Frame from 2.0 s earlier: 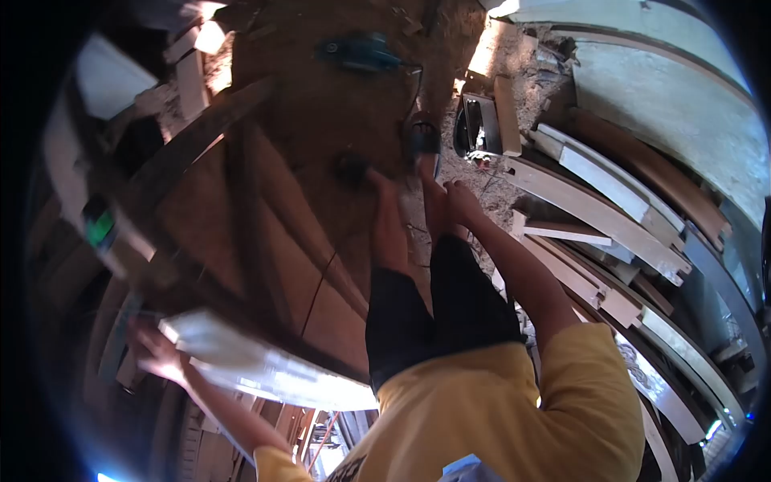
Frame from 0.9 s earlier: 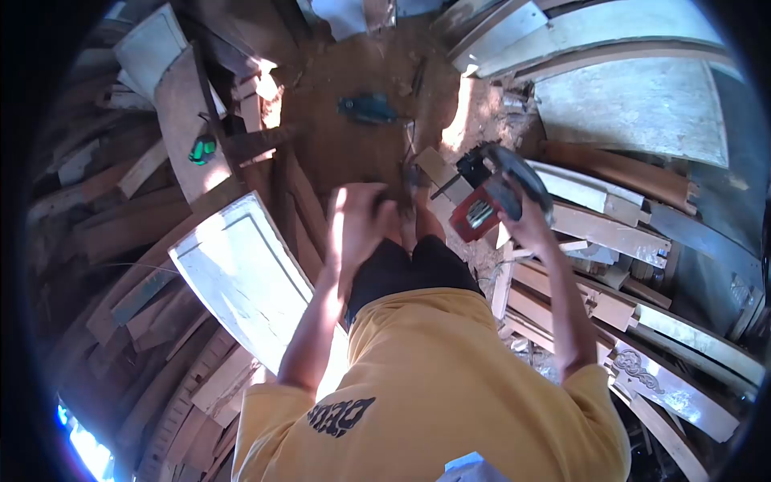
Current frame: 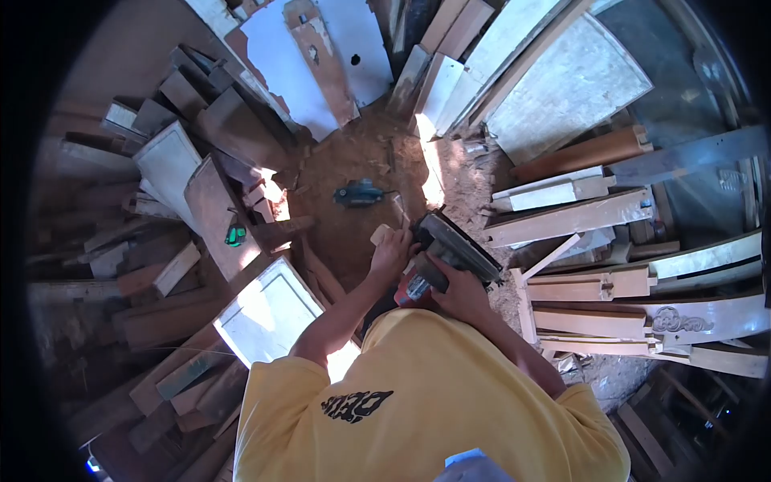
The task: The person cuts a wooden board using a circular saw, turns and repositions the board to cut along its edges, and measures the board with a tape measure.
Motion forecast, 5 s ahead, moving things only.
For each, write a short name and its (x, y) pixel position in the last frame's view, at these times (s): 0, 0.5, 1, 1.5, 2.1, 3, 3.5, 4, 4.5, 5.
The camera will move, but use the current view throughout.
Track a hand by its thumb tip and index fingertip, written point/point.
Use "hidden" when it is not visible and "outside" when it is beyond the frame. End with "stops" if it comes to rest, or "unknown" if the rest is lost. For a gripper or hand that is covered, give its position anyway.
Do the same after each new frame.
red and grey circular saw: (443, 257) (428, 259) (420, 251) (404, 258) (400, 247) (401, 257) (409, 260) (409, 258) (409, 252) (408, 248)
wooden rip fence with metal rod: (389, 243) (363, 268) (356, 263) (350, 273) (357, 273) (357, 283) (373, 281) (362, 262) (368, 251) (367, 251)
left hand: (418, 246)/(409, 237) (402, 254)/(392, 242) (391, 246)/(379, 240) (378, 257)/(366, 246) (354, 255)/(349, 246) (361, 272)/(355, 262) (369, 271)/(361, 264) (372, 257)/(361, 250) (379, 240)/(365, 235) (369, 248)/(361, 235)
right hand: (433, 291)/(430, 252) (428, 289)/(417, 258) (415, 283)/(402, 251) (408, 288)/(384, 257) (410, 270)/(396, 244) (409, 290)/(386, 264) (418, 298)/(396, 268) (415, 294)/(392, 259) (412, 286)/(389, 251) (411, 280)/(391, 244)

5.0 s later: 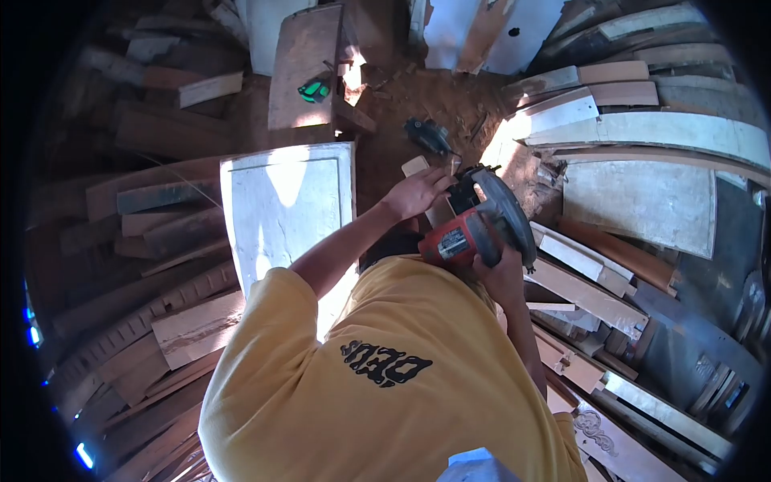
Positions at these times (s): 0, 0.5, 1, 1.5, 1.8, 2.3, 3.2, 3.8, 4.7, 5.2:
red and grey circular saw: (482, 224) (498, 218) (547, 202) (592, 226) (590, 243) (588, 234) (608, 181) (586, 170) (519, 164) (437, 165)
wooden rip fence with metal rod: (429, 195) (437, 180) (440, 170) (509, 164) (535, 168) (535, 168) hidden hidden hidden hidden
white wooden T-shaped saw guide: (557, 112) (557, 112) (557, 112) (557, 112) (557, 112) (555, 103) hidden (287, 210) (274, 213) (277, 201)
left hand: (451, 198)/(452, 182) (470, 171)/(446, 172) (455, 135)/(446, 134) (541, 145)/(523, 129) (586, 117)/(598, 106) (591, 107)/(594, 108) unknown
right hand: (480, 257)/(487, 215) (496, 242)/(505, 217) (551, 217)/(557, 208) (595, 233)/(599, 227) (593, 247)/(595, 244) (591, 240)/(592, 237) (611, 183)/(609, 174) (590, 173)/(586, 166) (534, 167)/(536, 159) (456, 178)/(458, 157)

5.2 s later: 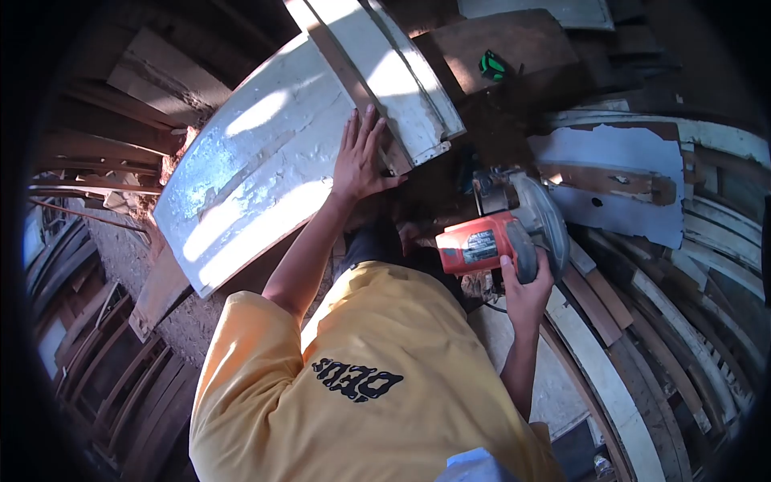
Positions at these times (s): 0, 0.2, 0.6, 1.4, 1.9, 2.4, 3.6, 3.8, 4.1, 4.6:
red and grey circular saw: (508, 234) (495, 223) (471, 204) (435, 192) (437, 191) (435, 188) (422, 204) (420, 193) (392, 206) (241, 203)
left hand: (405, 176)/(381, 117) (405, 178)/(382, 119) (405, 180)/(380, 120) (376, 195)/(371, 135) (375, 197)/(372, 135) (373, 197)/(372, 135) (375, 188)/(365, 141) (371, 180)/(366, 143) (344, 201)/(342, 184) (311, 248)/(310, 236)
right hand: (508, 257)/(523, 247) (495, 249)/(507, 235) (473, 233)/(482, 213) (439, 222)/(452, 205) (435, 221)/(447, 207) (433, 218)/(445, 210) (426, 203)/(429, 177) (423, 199)/(428, 161) (373, 199)/(386, 165) (236, 207)/(230, 184)

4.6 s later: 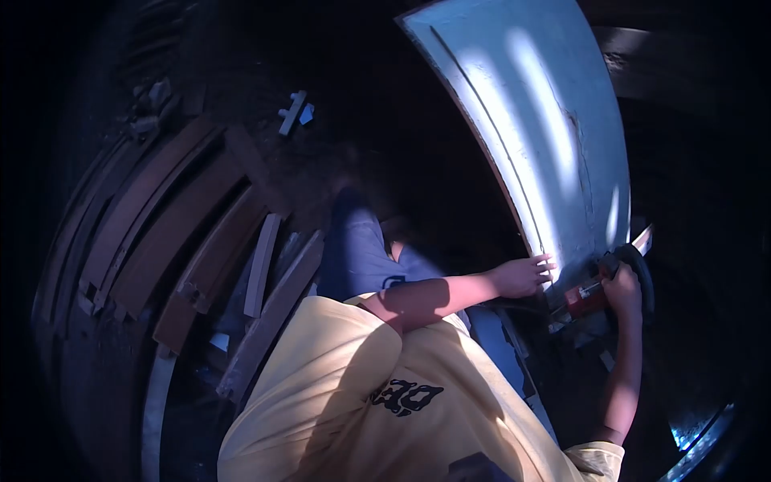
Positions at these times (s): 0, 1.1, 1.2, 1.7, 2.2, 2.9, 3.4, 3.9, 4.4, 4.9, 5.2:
red and grey circular saw: (607, 287) (592, 259) (590, 259) (592, 242) (608, 248) (542, 401) (521, 389) (542, 360) (555, 348) (560, 341) (567, 338)
left hand: (532, 291)/(538, 286) (293, 117)/(284, 110) (293, 114)/(283, 106) (304, 140)/(282, 124) (283, 188)/(259, 165) (538, 317)/(572, 313) unknown
right hand: (607, 281)/(617, 270) (594, 231)/(606, 220) (593, 229)/(606, 219) (588, 225)/(597, 225) (587, 220)/(586, 216) (543, 404)/(546, 401) (519, 395)/(516, 393) (540, 364)/(542, 362) (549, 354)/(549, 353) (553, 346)/(552, 347) (559, 344)/(560, 344)

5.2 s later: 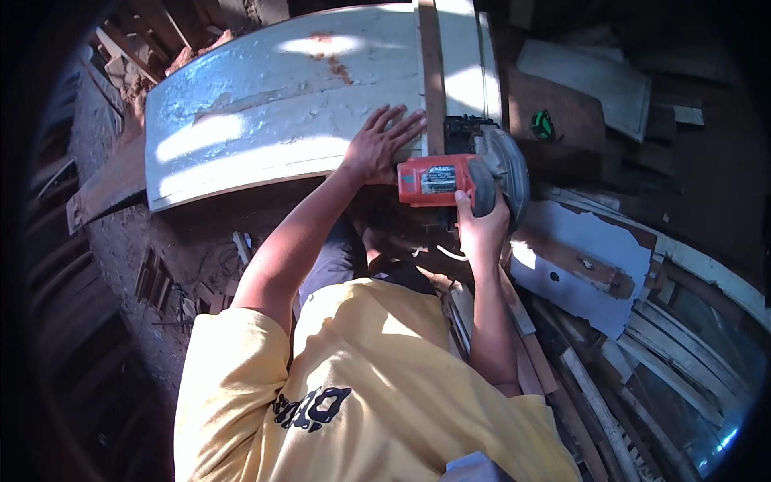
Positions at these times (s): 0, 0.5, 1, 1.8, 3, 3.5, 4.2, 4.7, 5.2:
red and grey circular saw: (466, 172) (464, 152) (465, 137) (478, 125) (471, 70) (466, 53) (458, 27) (451, 8) outside
left hand: (410, 174)/(426, 120) (412, 171)/(423, 117) (411, 174)/(424, 115) (399, 173)/(424, 120) stops
right hand: (461, 193)/(473, 188) (461, 176)/(471, 169) (462, 161)/(472, 154) (465, 152)/(476, 150) (464, 89)/(473, 85) (461, 71)/(470, 71) (454, 44)/(464, 41) (448, 27)/(457, 27) (445, 3)/outside

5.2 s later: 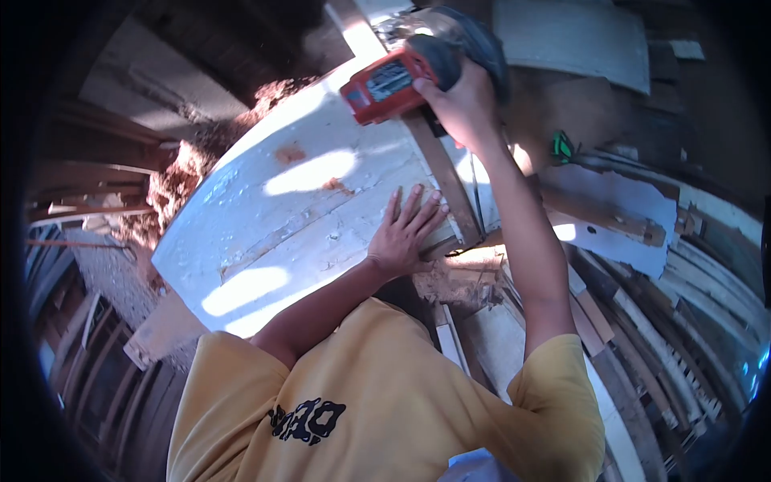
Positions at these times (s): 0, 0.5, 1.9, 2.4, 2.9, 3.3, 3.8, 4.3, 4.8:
red and grey circular saw: (428, 66) (477, 67) (535, 224) (509, 210) (566, 235) hidden hidden hidden hidden
white wooden T-shaped saw guide: (436, 142) (436, 142) (436, 142) (436, 142) (436, 142) (436, 142) (436, 142) (433, 105) (533, 102)
narrow white wooden offcut: hidden (503, 154) (503, 154) (503, 154) (503, 154) (521, 156) (258, 271) hidden hidden
left hand: (435, 268)/(446, 206) (439, 266)/(446, 208) (336, 270)/(346, 225) (411, 267)/(427, 214) (431, 254)/(438, 198) (427, 277)/(436, 233) (244, 289)/(243, 267) (145, 329)/(142, 320) (265, 282)/(236, 289)
right hand: (420, 80)/(431, 56) (414, 56)/(431, 41) (516, 225)/(523, 220) (495, 209)/(498, 205) (523, 196)/(535, 188) (534, 184)/(527, 181) (378, 286)/(392, 259) (449, 234)/(448, 225) (550, 226)/(543, 221)

